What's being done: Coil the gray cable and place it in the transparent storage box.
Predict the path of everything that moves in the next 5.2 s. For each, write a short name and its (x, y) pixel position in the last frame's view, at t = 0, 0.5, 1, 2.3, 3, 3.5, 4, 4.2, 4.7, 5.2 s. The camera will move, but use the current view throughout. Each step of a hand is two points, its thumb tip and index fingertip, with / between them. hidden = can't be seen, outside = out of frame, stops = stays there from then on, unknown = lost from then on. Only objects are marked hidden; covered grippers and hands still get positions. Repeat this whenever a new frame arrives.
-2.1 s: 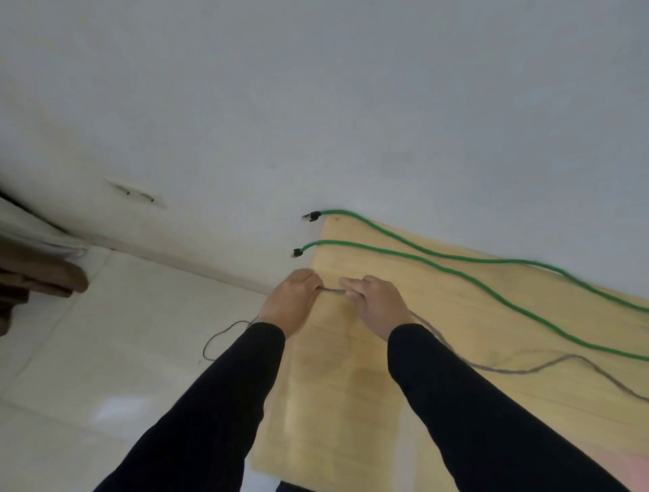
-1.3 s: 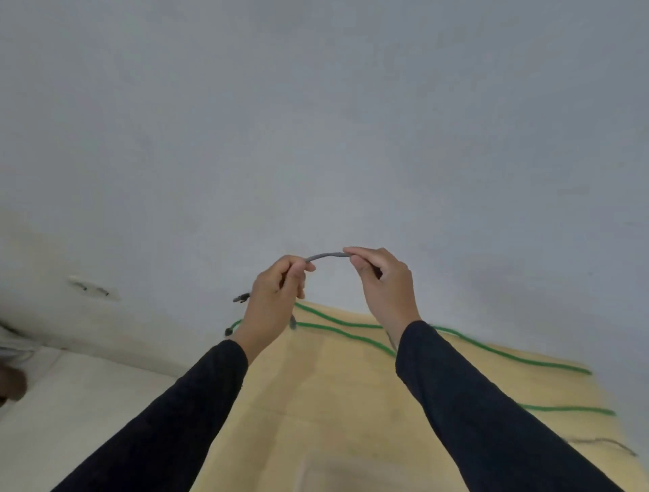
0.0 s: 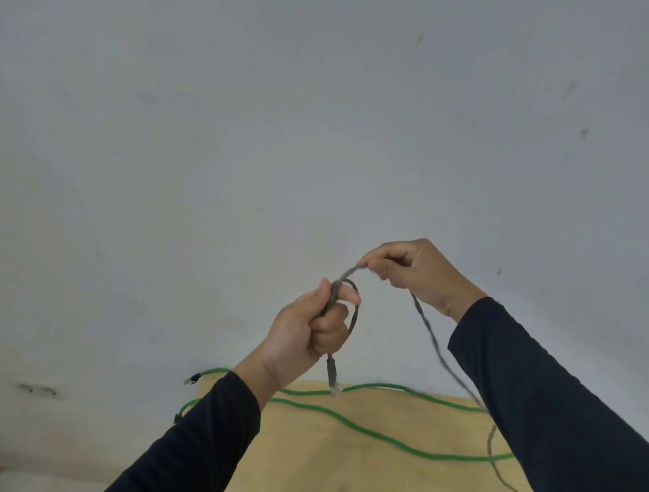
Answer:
gray cable: (353, 272) (307, 310) (325, 237) (344, 301) (283, 218) (343, 290) (318, 245) (313, 245) (336, 305) (349, 287)
left hand: (331, 275)/(364, 299) (294, 254)/(319, 249) (308, 225)/(345, 209) (334, 281)/(377, 303) (290, 213)/(299, 197) (333, 271)/(376, 294) (293, 220)/(337, 215) (286, 221)/(327, 209) (343, 279)/(357, 319) (344, 261)/(346, 277)
right hand: (366, 262)/(359, 266) (310, 313)/(310, 320) (356, 270)/(340, 265) (348, 269)/(351, 275) (311, 309)/(299, 305) (357, 264)/(340, 260) (359, 273)/(340, 257) (328, 301)/(314, 287) (338, 283)/(348, 300) (380, 242)/(373, 269)

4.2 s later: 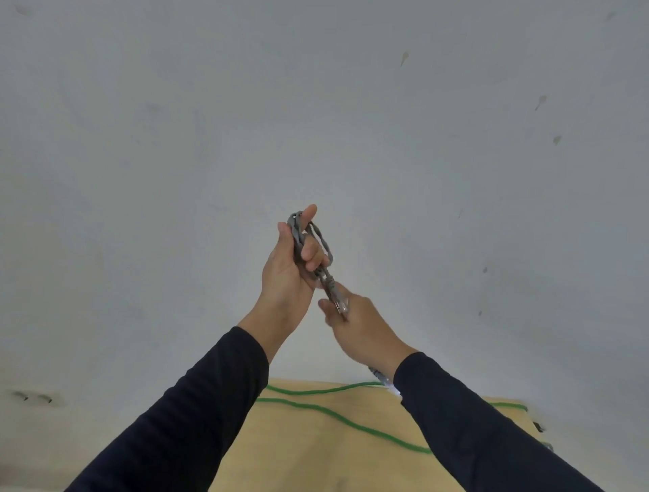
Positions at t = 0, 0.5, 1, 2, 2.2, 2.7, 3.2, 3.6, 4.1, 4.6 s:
gray cable: (309, 243) (332, 301) (344, 284) (328, 292) (333, 302) (342, 304) (346, 303) (331, 291) (323, 294) (318, 404)
left hand: (285, 221)/(322, 210) (338, 273)/(351, 310) (339, 257)/(341, 272) (305, 264)/(327, 252) (315, 271)/(336, 258) (325, 275)/(343, 260) (327, 275)/(345, 259) (307, 267)/(319, 248) (294, 273)/(309, 259) (283, 389)/(297, 372)
right hand: (324, 296)/(311, 283) (333, 278)/(343, 293) (372, 240)/(366, 265) (350, 273)/(335, 270) (367, 262)/(361, 266) (365, 268)/(356, 270) (364, 255)/(355, 256) (346, 269)/(338, 271) (336, 284)/(336, 261) (326, 399)/(322, 376)

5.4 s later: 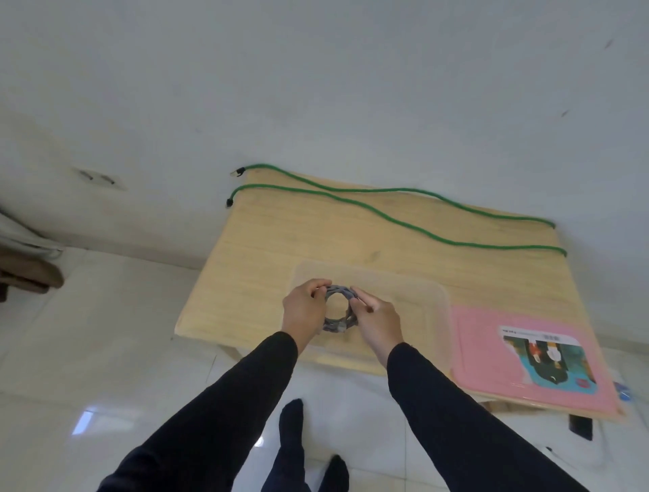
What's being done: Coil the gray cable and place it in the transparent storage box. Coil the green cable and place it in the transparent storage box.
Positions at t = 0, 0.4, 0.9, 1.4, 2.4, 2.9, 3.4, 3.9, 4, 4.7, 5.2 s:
green cable: (390, 219) (390, 219) (390, 219) (390, 219) (340, 195) (311, 79) (385, 91) (494, 16) outside (470, 14) outside
left hand: (319, 284)/(331, 281) (319, 287)/(316, 274) (325, 303)/(326, 291) (254, 201)/(253, 194) (238, 169)/(248, 168) (276, 89)/(290, 99) outside outside outside outside outside
right hand: (354, 297)/(348, 285) (343, 304)/(345, 292) (353, 311)/(353, 301) (318, 214)/(319, 192) (273, 176)/(264, 163) (324, 67)/(313, 48) (392, 128)/(384, 98) outside outside outside (420, 30)/(396, 40)

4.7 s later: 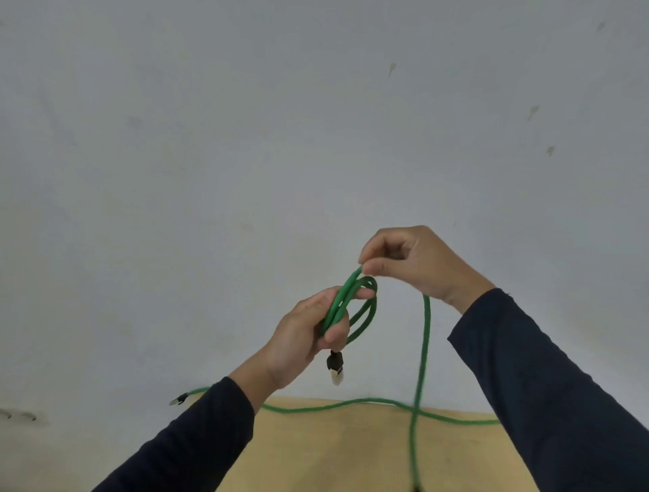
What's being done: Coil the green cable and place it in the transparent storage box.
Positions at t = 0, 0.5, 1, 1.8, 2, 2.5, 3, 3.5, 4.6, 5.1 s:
green cable: (353, 301) (293, 237) (343, 319) (320, 324) (338, 329) (331, 312) (341, 354) outside outside outside
left hand: (334, 292)/(373, 295) (279, 219)/(305, 204) (325, 309)/(366, 314) (294, 288)/(319, 288) (310, 295)/(333, 290) (301, 283)/(320, 277) (319, 335)/(332, 321) outside/(351, 473) outside outside
right hand: (357, 269)/(359, 268) (310, 326)/(296, 327) (345, 282)/(324, 276) (364, 293)/(344, 280) (372, 279)/(358, 269) (347, 304)/(332, 293) (359, 341)/(349, 313) outside/(373, 474) outside outside

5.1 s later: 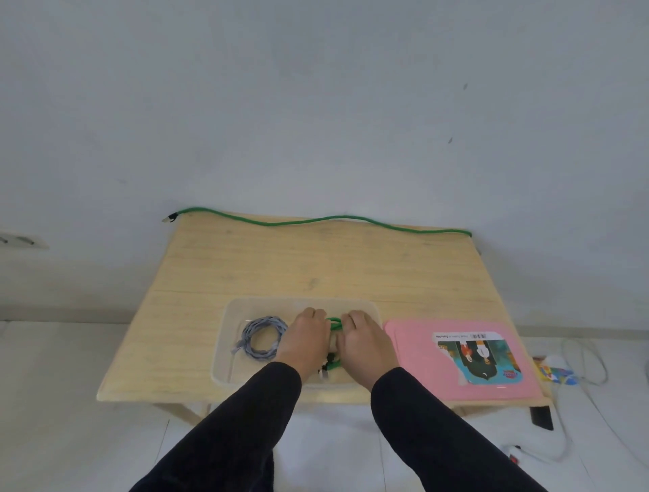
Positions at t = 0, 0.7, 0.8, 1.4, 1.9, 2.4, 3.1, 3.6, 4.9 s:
green cable: (324, 218) (324, 218) (324, 218) (306, 227) (301, 204) (295, 93) (340, 106) (271, 31) (310, 83)
left hand: (318, 333)/(318, 324) (204, 228)/(201, 215) (192, 220)/(193, 209) (210, 226)/(216, 215) (199, 171)/(208, 173) (253, 90)/(265, 104) (338, 69)/(363, 89) outside (304, 39)/(312, 76)
right hand: (343, 338)/(345, 333) (253, 221)/(254, 206) (238, 215)/(240, 201) (248, 232)/(246, 222) (241, 185)/(241, 183) (313, 85)/(306, 81) (352, 59)/(358, 62) (300, 103)/(292, 112) (321, 22)/(303, 4)

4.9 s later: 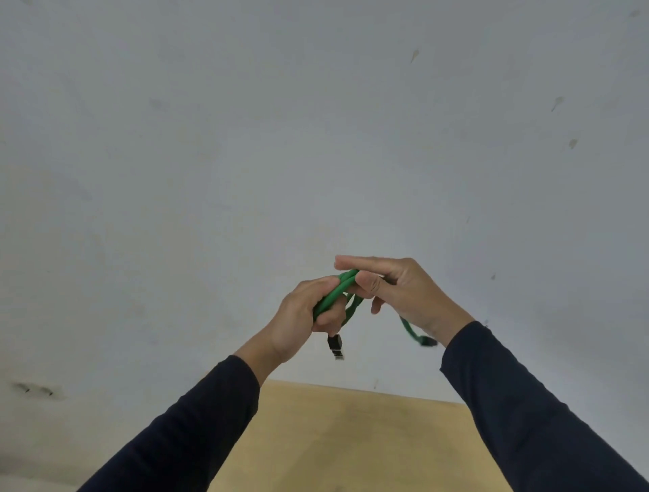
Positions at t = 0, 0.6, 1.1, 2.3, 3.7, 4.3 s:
green cable: (340, 294) (328, 283) (335, 298) (347, 294) (321, 316) (332, 423)
left hand: (335, 280)/(342, 319) (305, 259)/(324, 252) (310, 269)/(332, 269) (319, 272)/(341, 271) (301, 290)/(321, 287) (318, 387)/(337, 389)
right hand: (351, 273)/(335, 257) (366, 278)/(346, 258) (379, 272)/(366, 276) (361, 285)/(369, 296) (333, 302)/(330, 276) (347, 405)/(344, 380)

